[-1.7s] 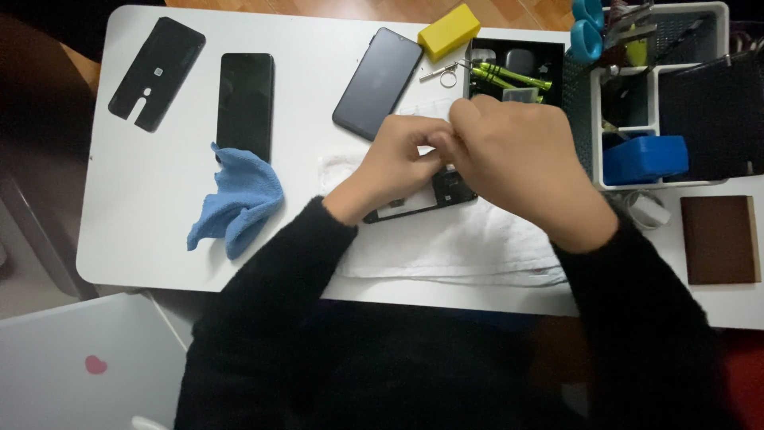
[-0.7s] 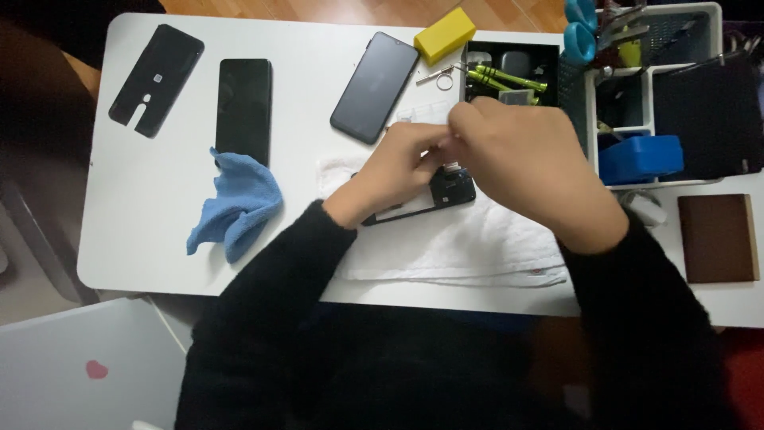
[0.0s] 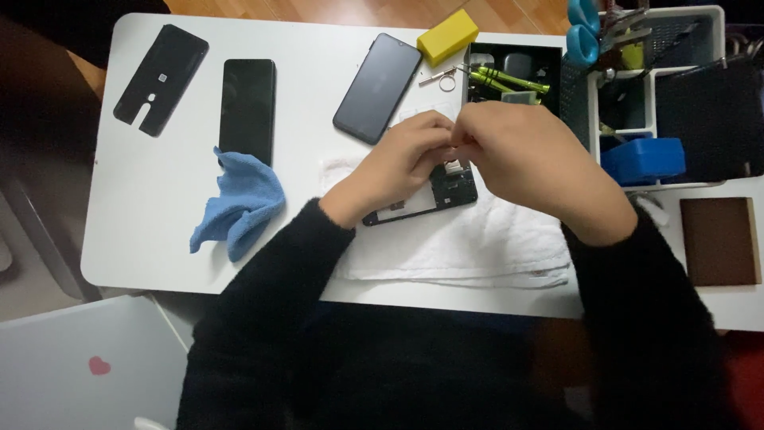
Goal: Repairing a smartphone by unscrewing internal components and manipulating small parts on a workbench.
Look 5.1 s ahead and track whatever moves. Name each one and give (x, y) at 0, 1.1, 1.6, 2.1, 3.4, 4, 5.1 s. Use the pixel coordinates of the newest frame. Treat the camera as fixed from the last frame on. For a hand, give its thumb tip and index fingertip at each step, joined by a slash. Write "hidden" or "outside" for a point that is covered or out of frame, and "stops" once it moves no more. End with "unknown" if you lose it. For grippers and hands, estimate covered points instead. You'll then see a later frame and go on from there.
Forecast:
opened smartphone with exposed internals: (420, 198) (411, 200) (425, 132) (416, 211) (414, 201) stops
red precision screwdriver: (455, 154) (529, 103) (495, 163) (464, 185) (516, 129) (494, 133) (501, 135)
left hand: (453, 150)/(467, 148) (416, 198)/(410, 170) (429, 157)/(424, 107) (411, 196)/(402, 177) (393, 143)/(406, 126) (411, 141)/(417, 134) (428, 152)/(432, 135)
right hand: (469, 146)/(468, 142) (503, 94)/(490, 117) (458, 167)/(450, 152) (459, 202)/(447, 196) (523, 105)/(501, 122) (491, 126)/(486, 122) (506, 123)/(489, 124)

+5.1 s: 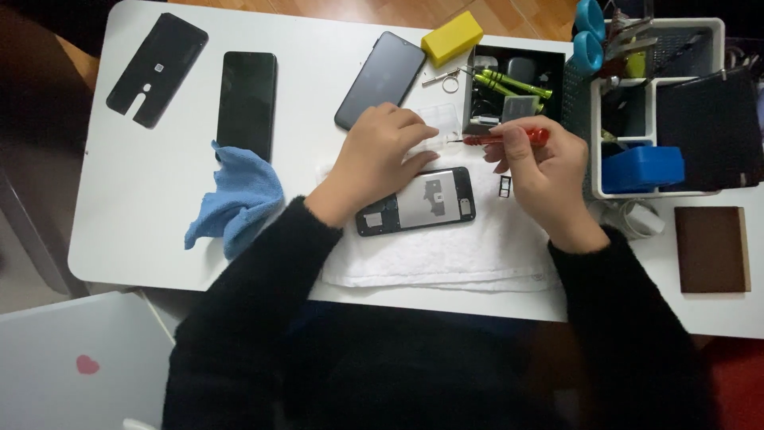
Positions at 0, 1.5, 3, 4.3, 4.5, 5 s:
opened smartphone with exposed internals: (415, 201) (415, 201) (409, 202) (403, 201) stops
red precision screwdriver: (504, 139) (500, 148) (446, 187) (436, 197) stops
left hand: (429, 153)/(434, 136) (439, 158)/(444, 153) (354, 201)/(353, 183) stops
right hand: (510, 127)/(492, 127) (515, 140)/(492, 140) (446, 175)/(436, 184) (435, 188)/(427, 191) stops

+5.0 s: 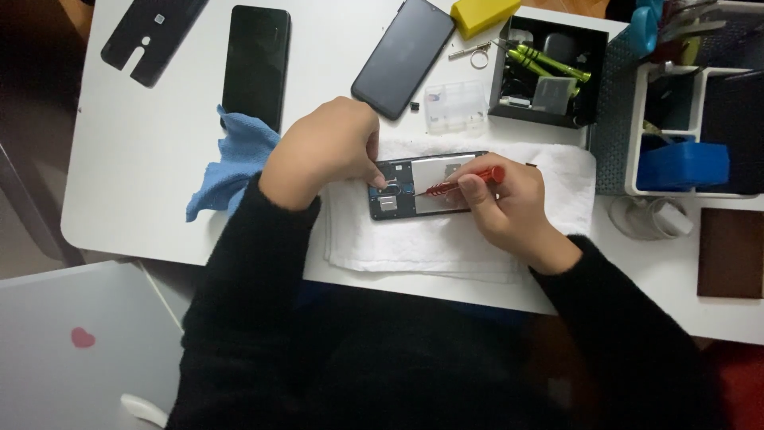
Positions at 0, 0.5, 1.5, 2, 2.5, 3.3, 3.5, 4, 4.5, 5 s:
opened smartphone with exposed internals: (427, 185) (427, 185) (429, 221) (429, 221) (429, 221) (429, 221) (429, 221) (429, 221) (429, 221) (446, 194)
red precision screwdriver: (462, 182) (459, 184) (435, 180) (426, 190) hidden hidden hidden hidden hidden (525, 126)
left hand: (370, 179)/(369, 162) (369, 178)/(369, 163) (413, 221)/(428, 175) (422, 204)/(433, 192) (436, 203)/(447, 191) (430, 200)/(432, 190) (428, 200)/(434, 195) (428, 219)/(440, 199) (427, 207)/(437, 184) (381, 205)/(382, 161)
right hand: (460, 174)/(453, 176) (457, 179)/(448, 179) (409, 173)/(442, 194) (441, 173)/(442, 169) (446, 172)/(455, 181) (414, 175)/(451, 186) (422, 197)/(424, 185) (406, 188)/(439, 179) (417, 181)/(449, 194) (526, 110)/(505, 123)

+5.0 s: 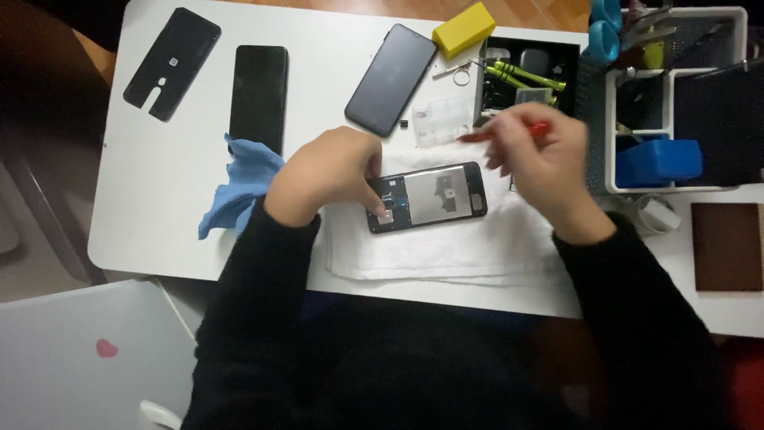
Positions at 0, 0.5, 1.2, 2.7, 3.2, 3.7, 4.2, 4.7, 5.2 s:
opened smartphone with exposed internals: (426, 197) (442, 197) (441, 197) (430, 198) (427, 198) (424, 197) (422, 199) (409, 214) (409, 214)
red precision screwdriver: (501, 134) (511, 138) (512, 140) (449, 171) (451, 171) (450, 171) (443, 170) (415, 141) (408, 168)
left hand: (377, 214)/(377, 174) (404, 200)/(403, 168) (409, 174)/(410, 154) (383, 172)/(385, 169) (384, 169)/(385, 167) (384, 170)/(385, 166) (387, 173)/(389, 167) (412, 177)/(426, 164) (406, 187)/(417, 175)
right hand: (500, 119)/(484, 133) (507, 123)/(498, 132) (514, 125)/(501, 137) (446, 160)/(441, 169) (446, 162)/(442, 169) (444, 164)/(440, 170) (426, 162)/(430, 170) (426, 142)/(408, 117) (427, 153)/(433, 146)

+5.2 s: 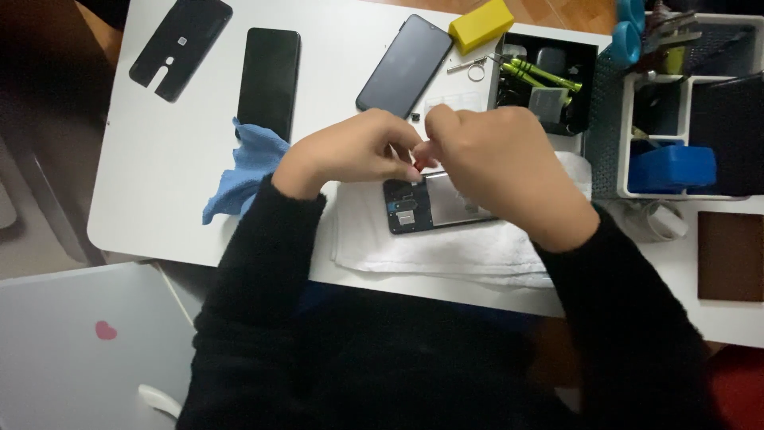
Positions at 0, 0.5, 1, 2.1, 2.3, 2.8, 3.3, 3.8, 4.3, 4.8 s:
red precision screwdriver: (420, 162) hidden hidden hidden hidden (467, 173) (538, 144) (530, 143) (518, 142) (522, 143)
left hand: (417, 181)/(428, 170) (430, 196)/(437, 183) (417, 193)/(432, 178) (428, 192)/(438, 179) (427, 193)/(438, 168) (410, 176)/(426, 162) (374, 156)/(374, 146) stops
right hand: (440, 148)/(447, 141) (427, 165)/(437, 177) (434, 160)/(432, 169) (440, 164)/(444, 173) (403, 164)/(424, 164) (459, 166)/(454, 180) (530, 127)/(523, 134) (522, 127)/(514, 133) (511, 130)/(504, 133) (512, 127)/(508, 134)

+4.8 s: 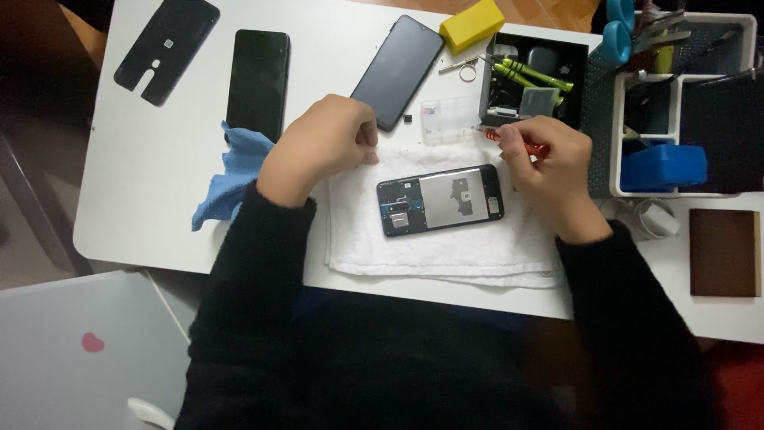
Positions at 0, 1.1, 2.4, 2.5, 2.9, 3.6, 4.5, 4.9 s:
red precision screwdriver: (513, 142) (520, 173) (520, 177) (517, 177) (515, 178) (514, 180) (516, 177) (507, 171)
left hand: (370, 153)/(368, 146) (459, 170)/(459, 152) (459, 168)/(451, 170) (458, 168)/(450, 170) (456, 168)/(449, 172) (455, 172)/(451, 174) (434, 182)/(435, 168) (433, 168)/(449, 162)
right hand: (504, 126)/(500, 133) (524, 157)/(504, 165) (517, 162)/(504, 169) (513, 162)/(500, 169) (511, 162)/(500, 172) (508, 163)/(497, 175) (512, 156)/(498, 175) (510, 146)/(501, 168)

